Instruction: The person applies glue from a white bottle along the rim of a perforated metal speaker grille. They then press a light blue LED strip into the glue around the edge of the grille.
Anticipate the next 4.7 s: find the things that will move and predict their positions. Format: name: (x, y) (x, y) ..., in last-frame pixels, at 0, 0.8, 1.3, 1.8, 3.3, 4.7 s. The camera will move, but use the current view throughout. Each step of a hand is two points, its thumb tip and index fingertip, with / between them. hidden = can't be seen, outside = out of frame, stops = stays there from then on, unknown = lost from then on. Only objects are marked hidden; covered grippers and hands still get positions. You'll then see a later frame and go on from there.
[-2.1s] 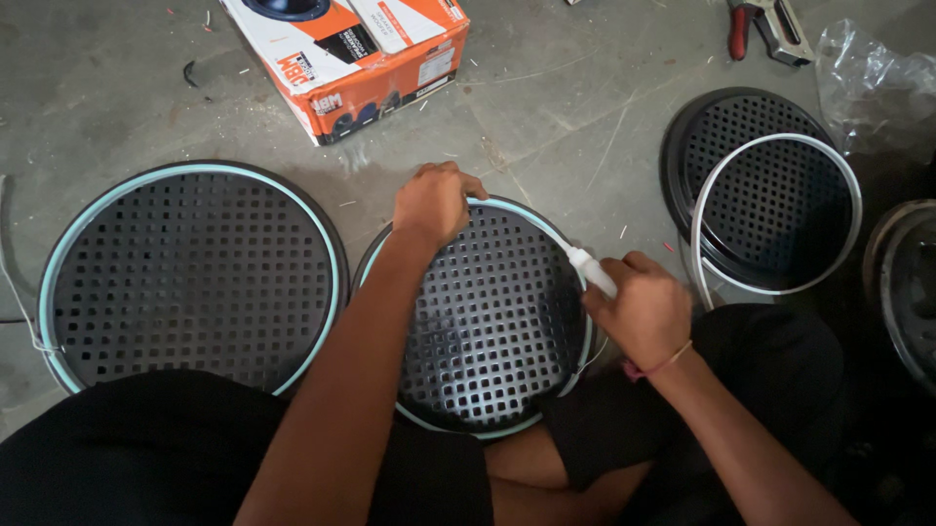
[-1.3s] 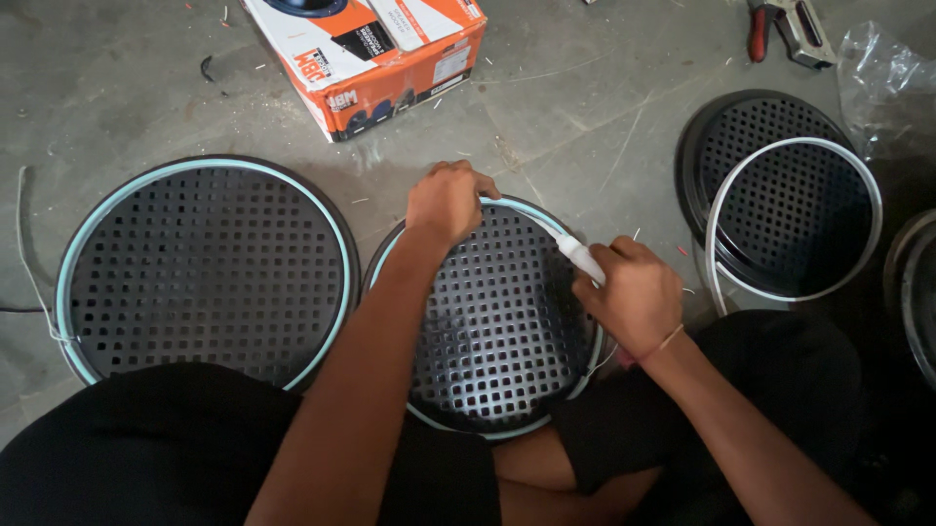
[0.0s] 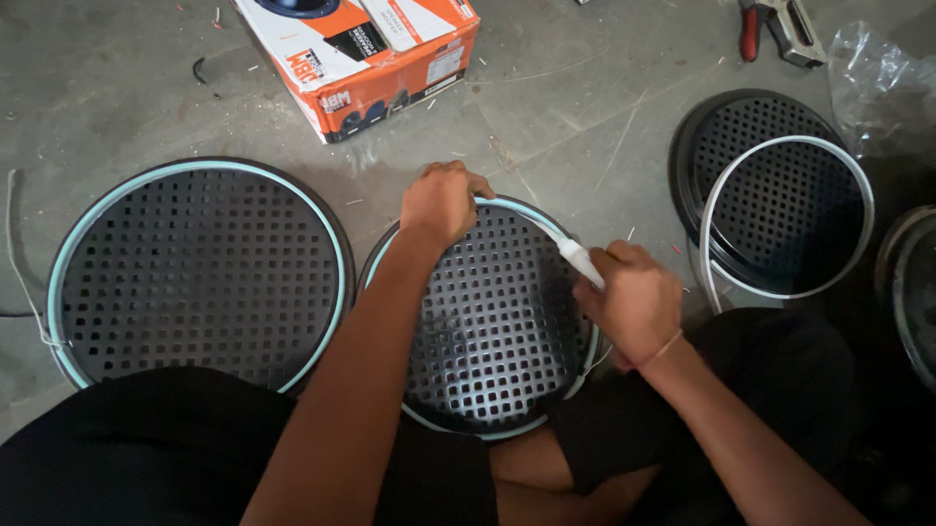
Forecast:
white glue bottle: (579, 260) (624, 195) stops
left hand: (466, 200)/(489, 197) (461, 198)/(477, 194) (464, 193)/(478, 193) (407, 214)/(375, 240) (489, 202)/(505, 203) (506, 198)/(510, 197)
right hand: (584, 283)/(590, 256) (605, 207)/(618, 194) (613, 214)/(626, 196) (585, 276)/(588, 281) (581, 261)/(576, 253) (613, 234)/(611, 228)

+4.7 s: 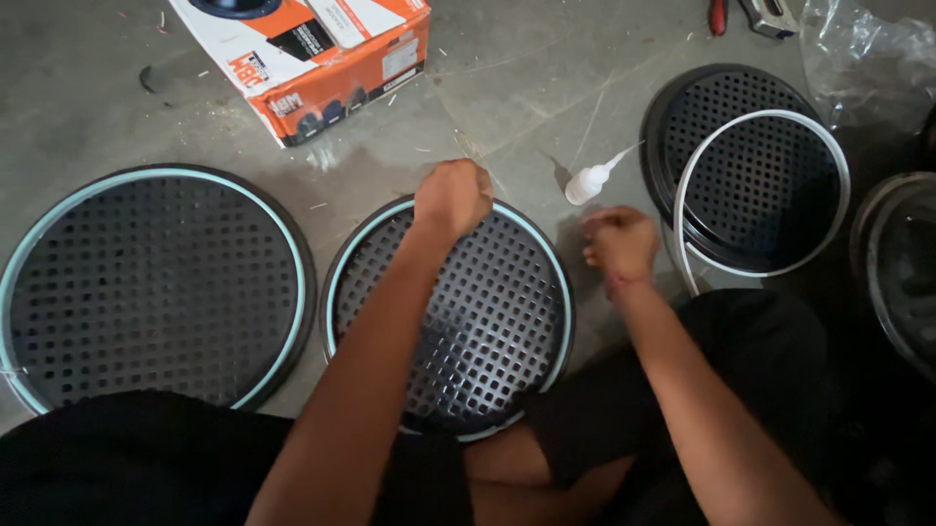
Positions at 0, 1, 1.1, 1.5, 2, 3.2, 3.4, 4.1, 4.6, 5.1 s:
white glue bottle: (588, 183) (592, 190) (593, 191) (614, 205) (590, 275) (584, 300) (581, 299) (585, 305) (573, 287) (568, 287)
left hand: (477, 192)/(481, 192) (395, 192)/(405, 188) (397, 191)/(406, 188) (399, 187)/(411, 187) (460, 184)/(471, 181) (507, 206)/(515, 208) (515, 206)/(513, 210) (514, 214)/(518, 209) (511, 215)/(510, 205) (497, 204)/(500, 197)
right hand: (589, 224)/(586, 217) (578, 198)/(582, 188) (579, 197)/(584, 188) (604, 217)/(607, 199) (580, 298)/(587, 273) (575, 317)/(592, 306) (572, 316)/(590, 306) (579, 320)/(595, 313) (567, 305)/(585, 297) (563, 302)/(580, 292)

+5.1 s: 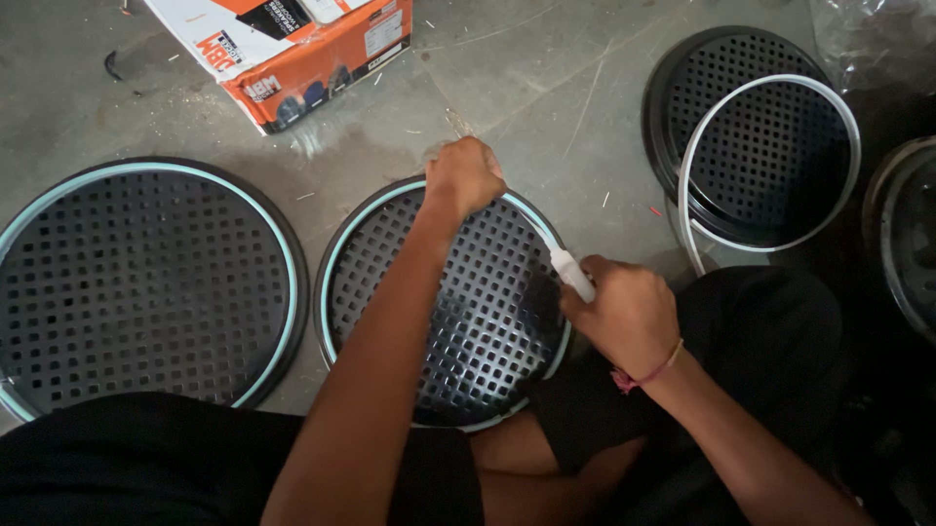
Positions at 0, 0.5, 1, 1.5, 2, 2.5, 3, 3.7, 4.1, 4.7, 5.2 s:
white glue bottle: (572, 273) (554, 269) (557, 277) (611, 278) (598, 178) stops
left hand: (492, 185)/(495, 178) (490, 186)/(491, 175) (491, 189)/(490, 176) (486, 184)/(489, 176) (494, 186)/(489, 177) (496, 184)/(491, 175) (497, 182)/(491, 173) (506, 186)/(494, 175) (518, 203)/(492, 173) (523, 201)/(496, 170) (459, 156)/(454, 149)
right hand: (567, 290)/(584, 278) (557, 287)/(574, 275) (559, 296)/(581, 279) (616, 283)/(623, 275) (584, 191)/(603, 169) (574, 229)/(569, 229) (554, 228)/(552, 229) (552, 229)/(554, 229) (554, 230)/(554, 229) (532, 206)/(542, 200) (537, 207)/(549, 200)

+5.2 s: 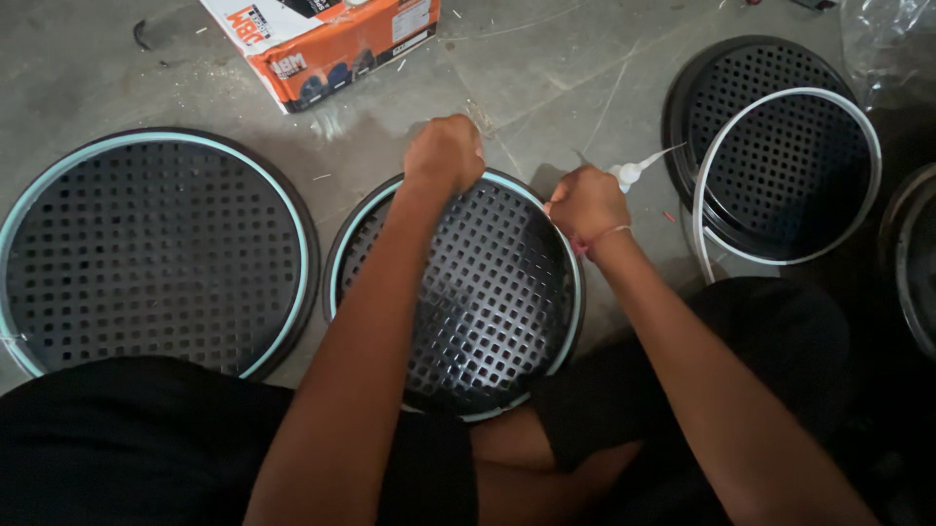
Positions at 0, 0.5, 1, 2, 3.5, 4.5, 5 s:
white glue bottle: (626, 177) (626, 177) (626, 177) (576, 258) (580, 267) (543, 242) (526, 235)
left hand: (474, 153)/(470, 147) (484, 172)/(479, 162) (482, 172)/(477, 161) (504, 180)/(482, 153) (508, 180)/(482, 153) (452, 147)/(455, 143) (460, 164)/(458, 150)
right hand: (548, 209)/(560, 203) (542, 212)/(557, 210) (574, 228)/(588, 230) (572, 279)/(591, 263) (582, 292)/(607, 287) (554, 261)/(574, 255) (544, 258)/(566, 248)

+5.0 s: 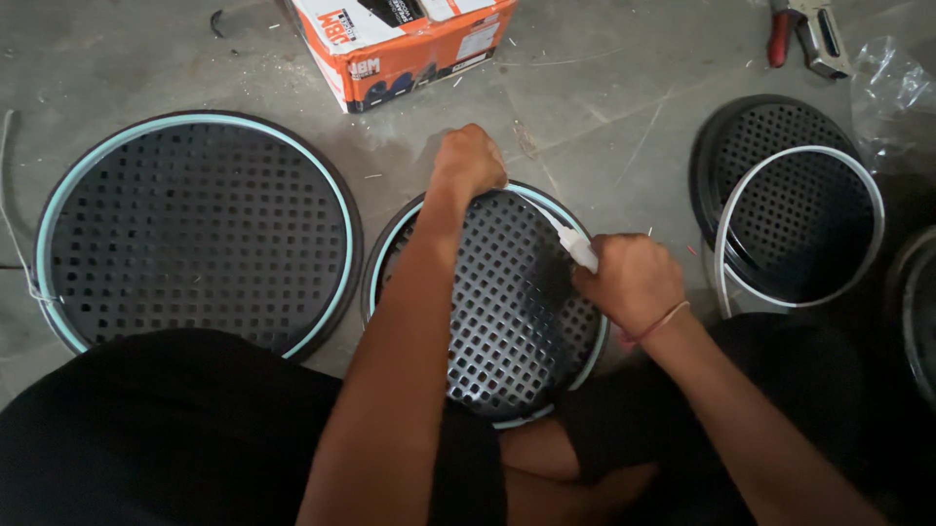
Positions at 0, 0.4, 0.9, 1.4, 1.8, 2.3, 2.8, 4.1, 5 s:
white glue bottle: (578, 247) (570, 246) (578, 243) (587, 251) (575, 244) (602, 261) (626, 197) (623, 188) (623, 188)
left hand: (497, 180)/(496, 167) (500, 183)/(497, 166) (500, 182)/(496, 166) (501, 182)/(495, 164) (499, 181)/(495, 168) (496, 181)/(492, 167) (482, 179)/(475, 170) (485, 181)/(484, 177) (491, 180)/(490, 177)
right hand: (578, 273)/(598, 266) (573, 271)/(590, 261) (581, 272)/(602, 264) (586, 277)/(608, 270) (577, 272)/(595, 261) (603, 287)/(623, 280) (609, 210)/(613, 197) (556, 205)/(546, 198) (541, 201)/(525, 189)

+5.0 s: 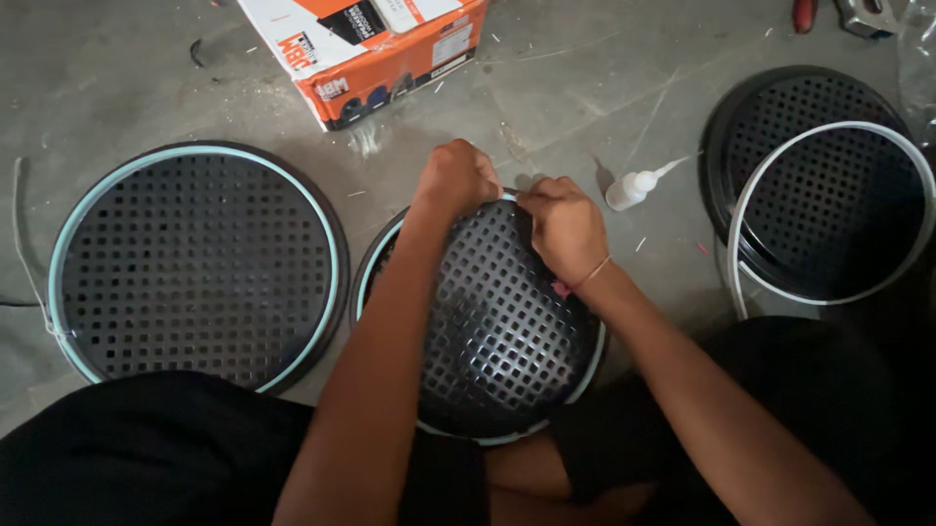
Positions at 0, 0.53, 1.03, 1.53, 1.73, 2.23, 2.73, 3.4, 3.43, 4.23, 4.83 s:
white glue bottle: (630, 190) (630, 190) (630, 190) (630, 190) (630, 190) (630, 190) (630, 190) (633, 190) (633, 191) (644, 320) (632, 314)
left hand: (489, 189)/(489, 185) (465, 192)/(467, 185) (461, 182)/(460, 180) (429, 180)/(400, 206) (423, 142)/(397, 170) (499, 148)/(483, 167) (539, 203)/(537, 205) (550, 216)/(548, 214) (551, 216)/(549, 214) stops
right hand: (535, 213)/(516, 201) (523, 213)/(516, 213) (539, 227)/(521, 210) (607, 278)/(597, 280) (611, 275)/(601, 279) (620, 291)/(618, 301) (594, 265)/(574, 241) (625, 208)/(649, 170) (620, 205)/(641, 167) (633, 335)/(645, 315) (619, 332)/(634, 313)

